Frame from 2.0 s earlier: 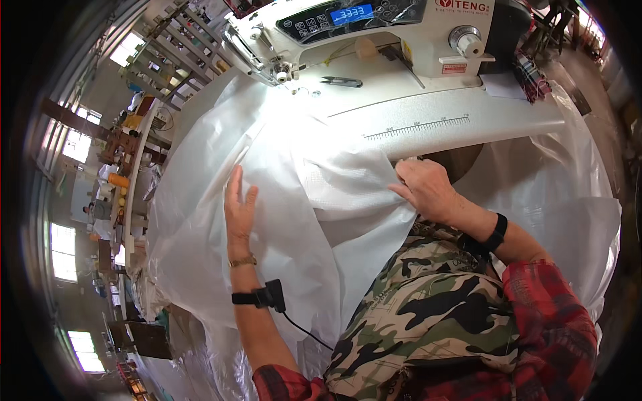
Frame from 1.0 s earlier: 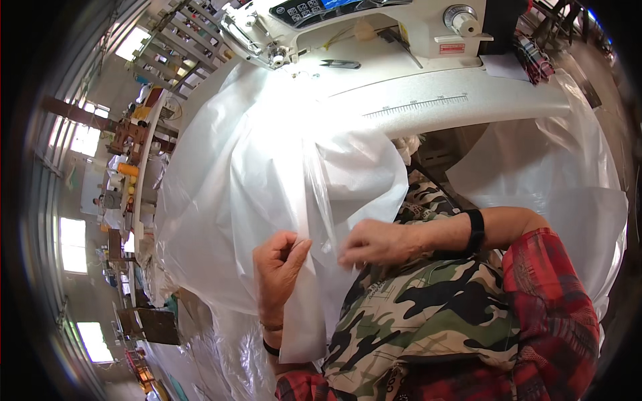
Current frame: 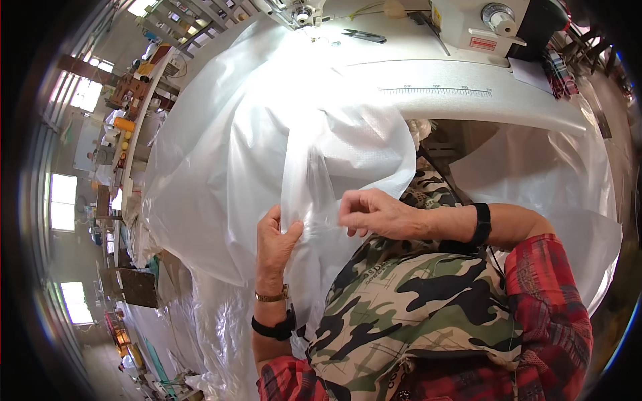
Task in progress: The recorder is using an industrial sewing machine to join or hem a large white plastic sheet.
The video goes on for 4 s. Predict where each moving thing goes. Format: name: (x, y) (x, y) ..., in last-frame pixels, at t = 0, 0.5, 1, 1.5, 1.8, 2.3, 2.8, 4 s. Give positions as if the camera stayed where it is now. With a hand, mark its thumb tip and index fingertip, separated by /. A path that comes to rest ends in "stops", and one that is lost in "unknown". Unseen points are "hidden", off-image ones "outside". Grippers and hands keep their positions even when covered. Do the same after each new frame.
large white plastic sheet with clear liner: (263, 165) (261, 166) (269, 159) (261, 166) (250, 171) (252, 172) (226, 137) (226, 181)
left hand: (301, 220)/(300, 210) (313, 220)/(310, 221) (311, 214)/(318, 217) (311, 216)/(308, 222) (326, 220)/(324, 220) (324, 215)/(331, 218) (240, 190)/(237, 191) (312, 223)/(302, 204)
right hand: (338, 222)/(345, 225) (320, 241)/(322, 232) (335, 261)/(332, 250) (416, 204)/(407, 195) (367, 245)/(363, 238) (339, 260)/(338, 254) (248, 211)/(238, 203) (318, 132)/(313, 127)

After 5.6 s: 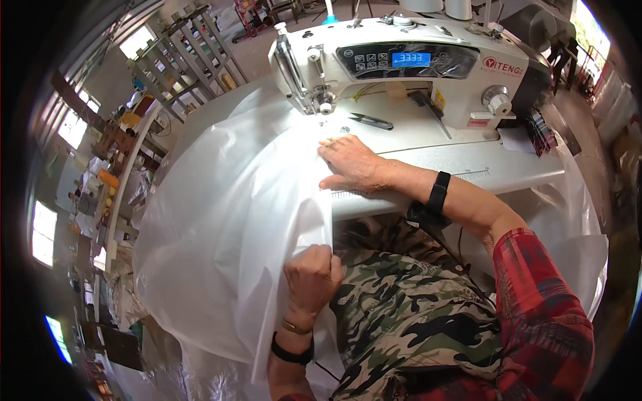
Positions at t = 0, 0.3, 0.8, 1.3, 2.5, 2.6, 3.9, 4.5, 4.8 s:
large white plastic sheet with clear liner: (246, 221) (241, 219) (241, 218) (246, 240) (264, 241) (269, 245) (278, 254) (271, 256) (271, 252)
left hand: (330, 256)/(328, 261) (327, 205)/(321, 211) (329, 171)/(322, 158) (252, 208)/(261, 203) (263, 252)/(275, 226) (319, 259)/(301, 242) (351, 262)/(350, 269) (357, 266)/(363, 267) (347, 272)/(353, 273)
right hand: (323, 185)/(325, 151) (323, 184)/(321, 152) (332, 158)/(325, 150) (352, 283)/(346, 281) (333, 267)/(335, 270) (352, 277)/(351, 283) (385, 311)/(386, 304) (382, 314)/(377, 311) (372, 325)/(372, 319)

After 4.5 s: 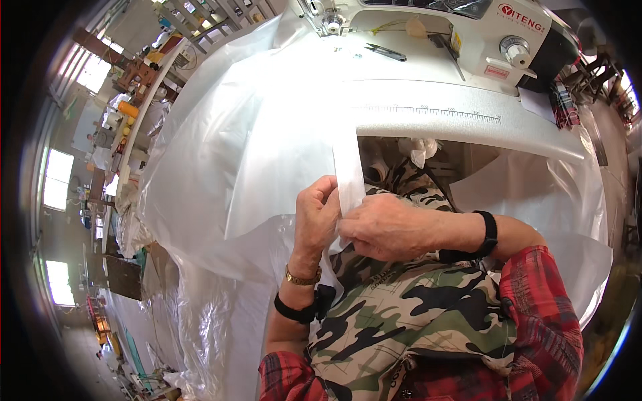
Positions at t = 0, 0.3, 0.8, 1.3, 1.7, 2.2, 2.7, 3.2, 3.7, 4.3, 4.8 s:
large white plastic sheet with clear liner: (259, 160) (260, 157) (243, 138) (238, 143) (237, 154) (235, 174) (232, 175) (231, 172) (247, 139) (240, 133) (235, 131)
left hand: (344, 184)/(350, 188) (333, 189)/(339, 192) (263, 174)/(265, 179) (302, 212)/(308, 212) (319, 207)/(323, 212) (331, 214)/(318, 200) (322, 220)/(315, 188) (320, 204)/(321, 192) (338, 202)/(340, 200) (319, 156)/(317, 157) (326, 121)/(320, 126)
right hand: (360, 241)/(355, 236) (349, 252)/(349, 245) (289, 189)/(290, 177) (294, 234)/(288, 226) (331, 190)/(325, 184) (335, 200)/(334, 195) (329, 169)/(327, 164) (330, 130)/(332, 118) (332, 105)/(335, 84) (320, 107)/(332, 73) (321, 99)/(327, 72)

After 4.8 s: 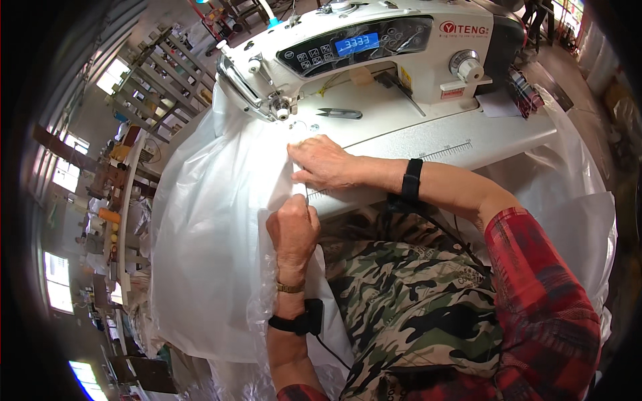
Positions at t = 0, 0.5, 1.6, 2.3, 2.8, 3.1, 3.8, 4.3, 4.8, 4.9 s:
large white plastic sheet with clear liner: (223, 241) (219, 235) (220, 237) (220, 240) (217, 234) (216, 228) (220, 231) (227, 241) (202, 245) (205, 246)
left hand: (305, 206)/(302, 212) (314, 202)/(307, 206) (299, 175)/(294, 181) (303, 176)/(299, 182) (298, 188)/(296, 196) (298, 188)/(296, 193) (300, 176)/(295, 179) (383, 257)/(382, 247) (343, 272)/(340, 255) (342, 270)/(339, 254)
right hand: (293, 183)/(288, 151) (283, 185)/(273, 161) (308, 161)/(298, 155) (303, 160)/(297, 153) (303, 172)/(299, 162) (300, 173)/(297, 162) (303, 163)/(298, 155) (307, 168)/(299, 163) (302, 169)/(298, 164) (301, 172)/(299, 168)

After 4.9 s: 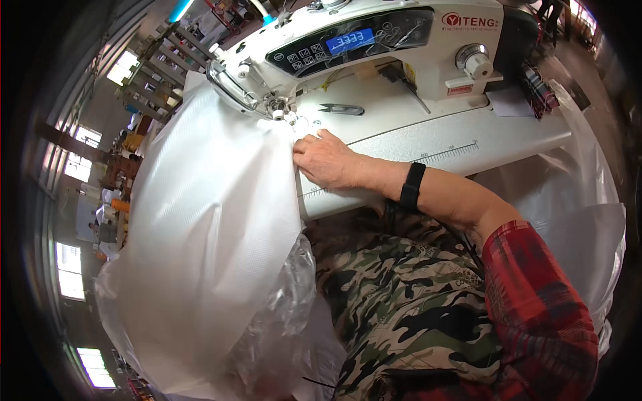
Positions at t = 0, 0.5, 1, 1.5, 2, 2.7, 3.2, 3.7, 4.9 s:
large white plastic sheet with clear liner: (213, 236) (219, 223) (200, 235) (225, 228) (217, 230) (219, 230) (219, 218) stops
left hand: (347, 261)/(346, 245) (336, 259)/(338, 241) (333, 272)/(340, 252) (343, 216)/(337, 185) (231, 195)/(231, 179) (300, 175)/(297, 177) (307, 179)/(306, 174) (299, 151)/(297, 155) (302, 146)/(301, 149)
right hand: (306, 166)/(305, 161) (307, 168)/(304, 161) (305, 172)/(303, 161) (304, 168)/(302, 158) (307, 170)/(300, 161) (309, 160)/(304, 158) (312, 159)/(304, 152) (311, 157)/(303, 149) (298, 113)/(303, 109)

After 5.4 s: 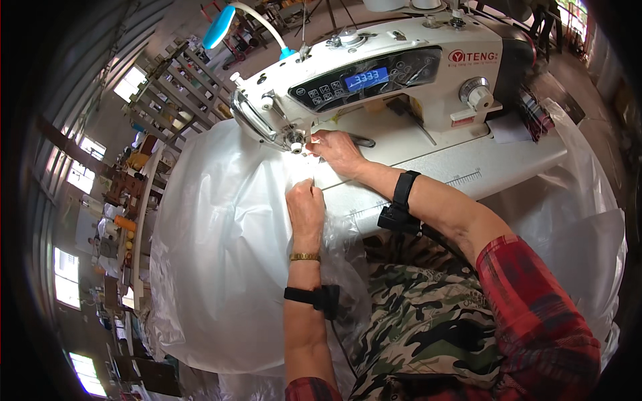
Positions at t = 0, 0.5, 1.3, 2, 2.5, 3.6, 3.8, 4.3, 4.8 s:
large white plastic sheet with clear liner: (231, 246) (233, 243) (233, 272) (242, 280) (252, 278) (239, 296) (248, 284) (266, 276) (274, 277)
left hand: (312, 188)/(312, 188) (313, 179)/(315, 182) (286, 311)/(272, 295) (232, 311)/(221, 296) (244, 329)/(240, 320) (271, 251)/(275, 240) (293, 292)/(290, 295) (258, 392)/(257, 393) (357, 296)/(349, 286)
right hand: (307, 147)/(310, 145) (314, 151)/(319, 151) (348, 249)/(344, 245) (359, 321)/(358, 313) (376, 267)/(364, 253) (299, 297)/(301, 304) (330, 316)/(331, 325) (356, 318)/(357, 327) (367, 331)/(361, 326)

